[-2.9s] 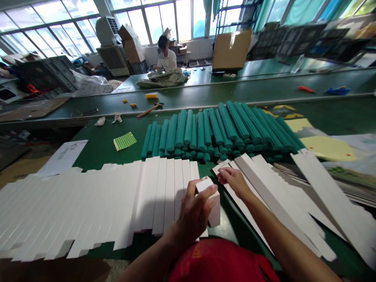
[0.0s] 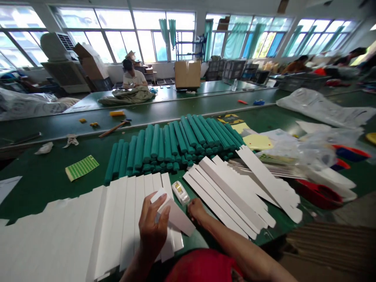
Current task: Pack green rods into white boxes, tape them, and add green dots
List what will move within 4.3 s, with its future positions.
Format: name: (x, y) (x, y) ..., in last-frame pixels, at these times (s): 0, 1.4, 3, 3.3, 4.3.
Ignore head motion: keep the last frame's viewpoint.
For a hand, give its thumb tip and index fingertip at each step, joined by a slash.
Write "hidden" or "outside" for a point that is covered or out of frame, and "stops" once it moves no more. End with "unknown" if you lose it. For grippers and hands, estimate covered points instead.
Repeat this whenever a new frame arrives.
long white box: (173, 213) (192, 201) hidden (134, 201) (123, 226)
white tape dispenser: hidden (166, 191) (302, 233) (284, 216) (283, 201)
left hand: (166, 206)/(167, 197) (190, 205)/(190, 187) unknown

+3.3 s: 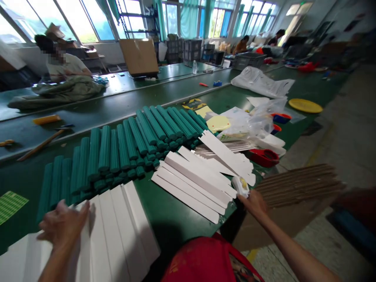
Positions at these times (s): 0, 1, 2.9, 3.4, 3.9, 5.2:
long white box: (79, 239) outside stops
white tape dispenser: (241, 186) (237, 178) hidden (227, 189) stops
long white box: hidden (212, 167) (110, 216) (132, 202) (146, 198) (125, 203)
bundle of green rods: hidden hidden (106, 110) hidden hidden (130, 198)
left hand: (84, 207)/(69, 205) (178, 189)/(180, 169) (116, 204)/(96, 195) (140, 191)/(118, 181) (155, 197)/(124, 186) (122, 204)/(111, 190)
right hand: (239, 194)/(247, 199) (236, 178)/(237, 171) (92, 103)/(105, 98) unknown

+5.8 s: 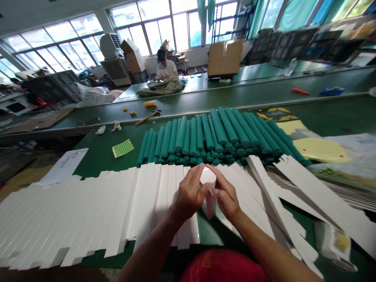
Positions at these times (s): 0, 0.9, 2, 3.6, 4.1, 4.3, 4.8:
long white box: (208, 190) (220, 188) (255, 198) (213, 190) (209, 187) (210, 187) (202, 186)
left hand: (208, 184)/(205, 166) (212, 184)/(214, 173) (215, 187)/(228, 175) (211, 182)/(217, 170) (217, 189)/(212, 168) (216, 190)/(213, 169) (203, 187)/(205, 169)
right hand: (213, 188)/(207, 168) (204, 192)/(207, 171) (373, 253)/(361, 253) (323, 215)/(331, 224) (220, 181)/(222, 185) (217, 177)/(228, 180) (202, 196)/(208, 189)

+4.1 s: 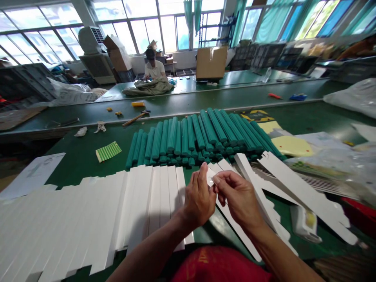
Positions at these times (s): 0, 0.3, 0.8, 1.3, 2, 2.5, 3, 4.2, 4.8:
long white box: (210, 182) (211, 181) (198, 183) (204, 207) (197, 218) stops
long white box: (260, 194) (260, 194) (260, 194) (260, 194) (276, 214) (224, 189) (214, 191) (192, 175) (210, 173)
bundle of green rods: hidden hidden hidden hidden hidden hidden hidden (197, 114) (211, 125)
left hand: (211, 186)/(207, 165) (210, 187)/(208, 166) (197, 185)/(199, 167) (197, 184)/(192, 171) (228, 210)/(222, 182) (230, 193)/(225, 182) (226, 197)/(218, 173) (202, 180)/(191, 172) (218, 181)/(205, 169)
right hand: (214, 177)/(216, 181) (211, 174)/(221, 176) (196, 194)/(201, 187) (196, 196)/(200, 194) (261, 189)/(259, 194) (234, 196)/(228, 196) (211, 208)/(206, 184) (203, 105)/(202, 105) unknown

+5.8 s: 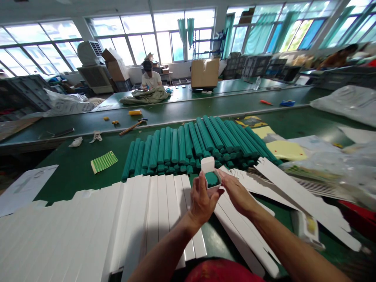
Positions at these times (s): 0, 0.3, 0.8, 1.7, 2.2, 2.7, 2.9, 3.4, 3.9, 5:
long white box: (211, 182) (211, 180) (209, 181) (207, 181) (206, 182) (208, 181) (208, 177) (214, 186) (216, 189) (206, 186)
left hand: (219, 189)/(202, 173) (216, 190)/(205, 170) (204, 180)/(204, 171) (207, 181)/(211, 170) (206, 184)/(208, 171) (208, 185)/(216, 171) (211, 183)/(220, 169) (208, 182)/(216, 170) (209, 185)/(220, 174) (204, 179)/(208, 167)
right hand: (221, 171)/(209, 169) (216, 170)/(206, 169) (213, 172)/(211, 172) (198, 189)/(205, 164) (196, 189)/(200, 165) (198, 189)/(204, 163) (199, 187)/(206, 159) (335, 224)/(325, 225) (324, 233)/(318, 233) unknown

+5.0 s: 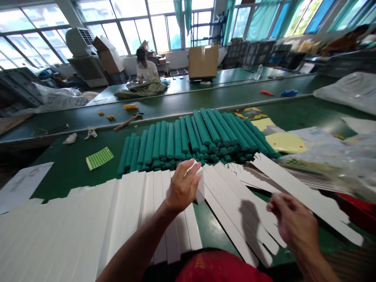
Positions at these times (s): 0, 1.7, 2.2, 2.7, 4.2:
long white box: (198, 185) (187, 181) (196, 200) (202, 216) (202, 226)
long white box: hidden hidden hidden (257, 199) (214, 180)
left hand: (197, 178)/(200, 165) (187, 167)/(172, 154) unknown

